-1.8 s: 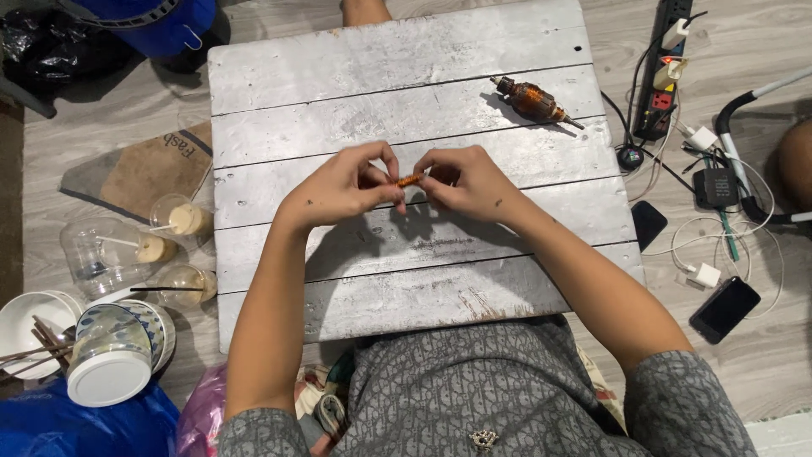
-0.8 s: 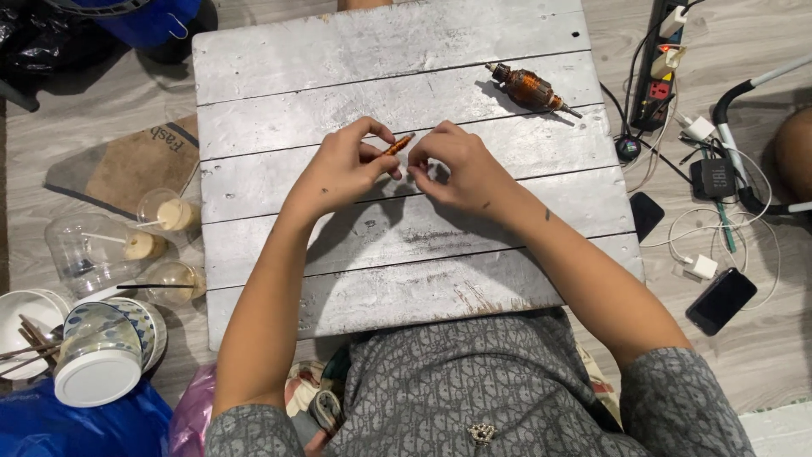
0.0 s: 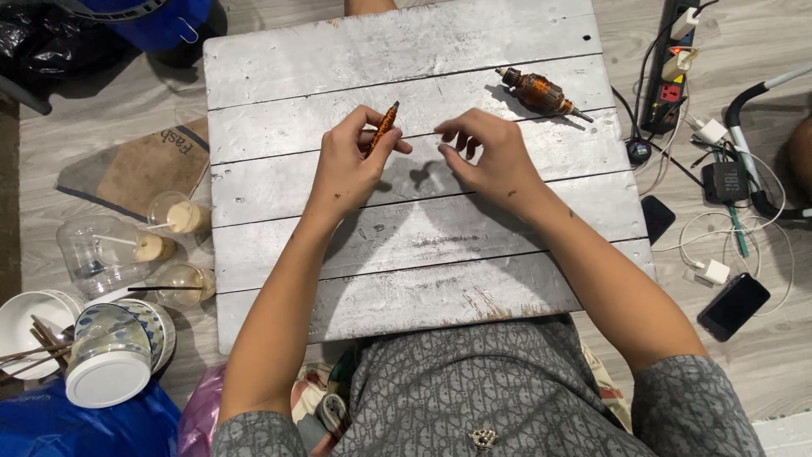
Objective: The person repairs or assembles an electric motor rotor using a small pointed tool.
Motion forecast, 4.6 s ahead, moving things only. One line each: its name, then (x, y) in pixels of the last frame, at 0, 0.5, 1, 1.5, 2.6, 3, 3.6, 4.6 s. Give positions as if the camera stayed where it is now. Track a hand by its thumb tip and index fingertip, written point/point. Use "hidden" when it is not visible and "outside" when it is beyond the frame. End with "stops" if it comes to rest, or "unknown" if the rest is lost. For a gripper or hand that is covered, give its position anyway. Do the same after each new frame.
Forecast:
copper-wire-wrapped pointed tool: (383, 128) (394, 133) (397, 136) (402, 141) (409, 147) (412, 149) (348, 130) (268, 110)
left hand: (398, 130)/(394, 135) (408, 135)/(403, 140) (413, 140)/(400, 146) (419, 145)/(408, 150) (427, 156)/(415, 159) (431, 157)/(418, 158) (373, 119)/(371, 124) (255, 65)/(277, 81)
right hand: (440, 149)/(436, 130) (435, 167)/(432, 157) (460, 148)/(449, 134) (466, 124)/(460, 114) (481, 119)/(497, 148) (462, 118)/(449, 98) (456, 143)/(462, 158) (451, 146)/(447, 155)

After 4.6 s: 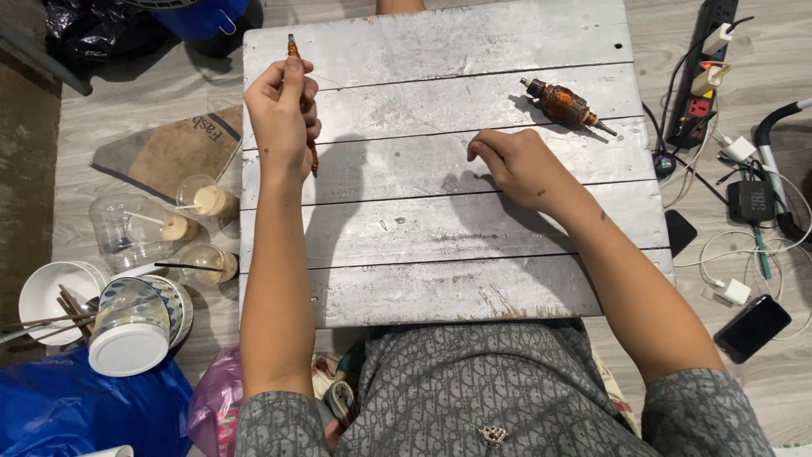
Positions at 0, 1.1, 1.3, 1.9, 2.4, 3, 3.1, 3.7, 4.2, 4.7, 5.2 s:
copper-wire-wrapped pointed tool: (302, 102) (429, 123) (437, 137) (446, 184) (427, 149) (444, 160) (450, 181) (431, 139) (435, 144) (446, 153) (438, 170)
left hand: (293, 57)/(313, 74) (432, 130)/(428, 133) (444, 143)/(433, 137) (435, 186)/(436, 166) (421, 160)/(421, 158) (427, 171)/(430, 138) (429, 187)/(433, 152) (414, 151)/(403, 121) (414, 158)/(412, 131) (431, 165)/(424, 142) (425, 170)/(422, 151)
right hand: (477, 147)/(472, 156) (438, 172)/(442, 150) (442, 164)/(441, 164) (454, 174)/(456, 173) (447, 178)/(450, 176) (450, 178)/(447, 174) (452, 176)/(450, 173) (445, 175)/(443, 170) (447, 181)/(444, 175) (457, 176)/(459, 173) (447, 180)/(450, 175)

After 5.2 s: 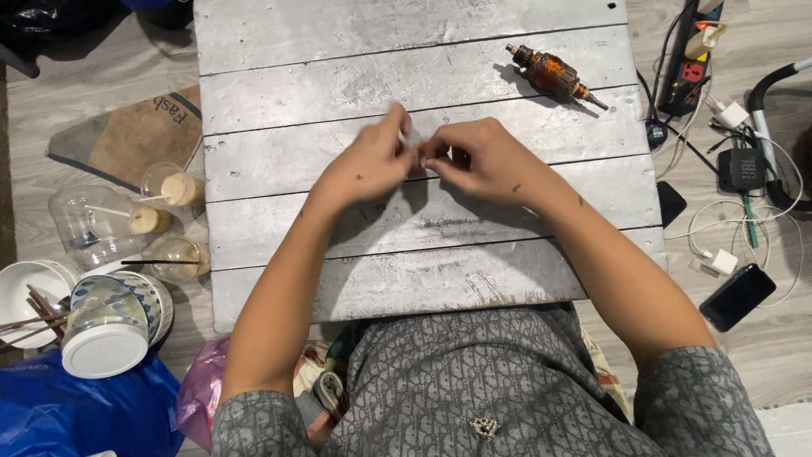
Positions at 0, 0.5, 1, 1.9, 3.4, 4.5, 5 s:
copper-wire-wrapped pointed tool: (420, 152) (435, 188) (425, 108) (421, 104) (420, 119) (410, 109) (425, 128)
left hand: (407, 153)/(403, 133) (410, 189)/(415, 162) (422, 126)/(424, 126) (427, 122)/(428, 130) (434, 128)/(428, 133) (425, 122)/(420, 129) (434, 138)/(425, 137)
right hand: (430, 164)/(433, 158) (436, 157)/(440, 149) (433, 150)/(439, 142) (451, 142)/(455, 140) (456, 130)/(461, 124) (450, 132)/(457, 131) (445, 142)/(451, 138)

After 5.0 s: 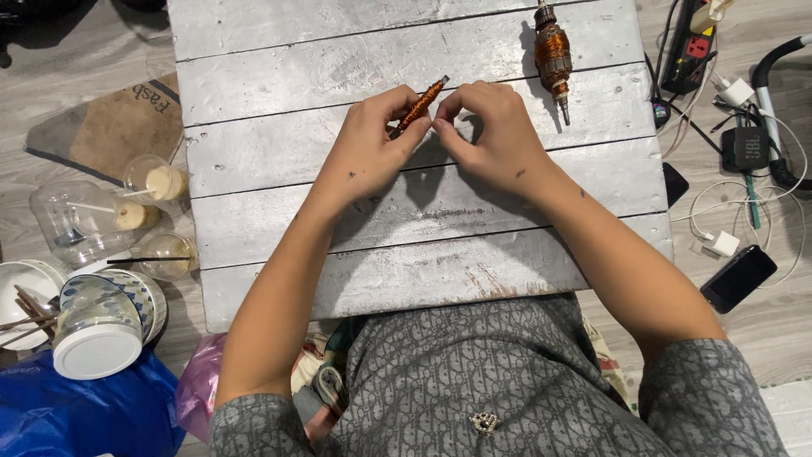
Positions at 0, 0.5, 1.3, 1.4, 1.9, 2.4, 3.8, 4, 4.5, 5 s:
copper-wire-wrapped pointed tool: (417, 109) (420, 101) (389, 94) (388, 93) (444, 154) (401, 82) (445, 197) (409, 122) (381, 76) (396, 115)
left hand: (427, 120)/(418, 119) (432, 117)/(427, 122) (399, 70)/(406, 87) (398, 69)/(405, 86) (434, 164)/(425, 156) (406, 99)/(396, 85) (435, 202)/(431, 194) (412, 135)/(420, 117) (389, 64)/(393, 89) (402, 126)/(404, 137)
right hand: (439, 125)/(445, 119) (440, 124)/(445, 119) (452, 107)/(458, 99) (453, 109)/(459, 101) (449, 110)/(457, 100) (439, 124)/(442, 114) (443, 119)/(434, 112) (438, 117)/(430, 109) (441, 93)/(437, 91) (437, 143)/(438, 127)

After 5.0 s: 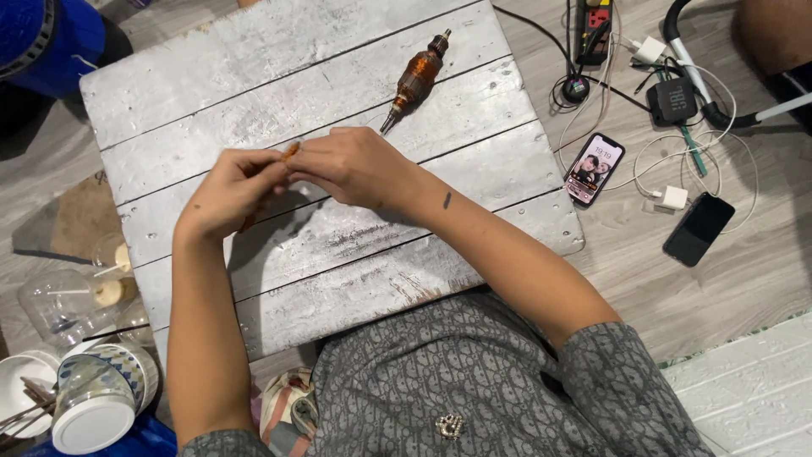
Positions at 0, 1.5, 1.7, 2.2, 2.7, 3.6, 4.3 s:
copper-wire-wrapped pointed tool: (282, 160) (302, 161) (292, 153) (265, 148) (296, 171) (275, 139) (284, 149)
left hand: (288, 169)/(297, 177) (303, 171)/(308, 174) (296, 162)/(302, 168) (273, 159)/(278, 158) (300, 180)/(305, 175) (273, 148)/(271, 152) (288, 159)/(285, 162)
right hand: (297, 180)/(294, 167) (685, 99)/(751, 94) (602, 37)/outside (303, 169)/(302, 161) (298, 162)/(299, 152) (310, 170)/(313, 157) (301, 162)/(301, 150)

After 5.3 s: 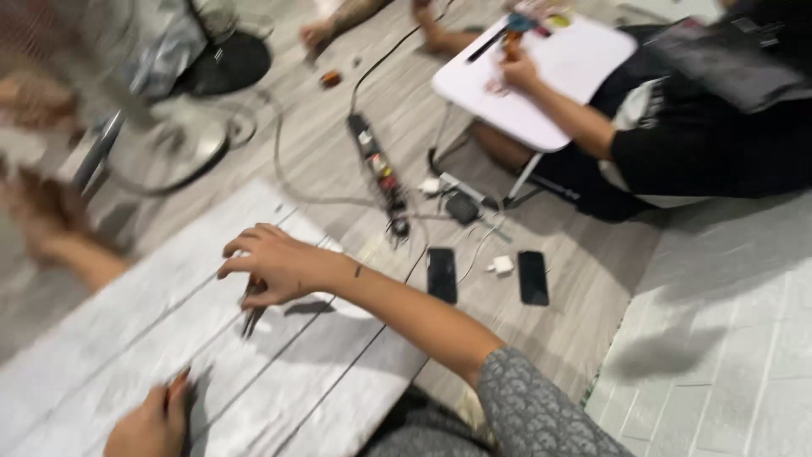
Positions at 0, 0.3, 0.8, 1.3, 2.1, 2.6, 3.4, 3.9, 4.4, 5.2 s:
copper-wire-wrapped pointed tool: (176, 383) (170, 386) (190, 370) (181, 369) outside outside (145, 366) (163, 380) (141, 369) (149, 368)
copper-wound motor rotor: (256, 294) (246, 283) (268, 276) (251, 272) (251, 258) (257, 245) (239, 265) stops
left hand: (185, 383)/(171, 396) (180, 358)/(169, 375) (201, 368)/(183, 382) (197, 363)/(178, 380) outside unknown
right hand: (245, 306)/(225, 277) (275, 306)/(236, 265) (289, 277)/(258, 261) (272, 275)/(248, 258) (267, 269)/(248, 243) (269, 256)/(261, 226) (162, 372)/(143, 348) (181, 359)/(193, 356) (181, 375)/(187, 365) (192, 392)/(193, 384)

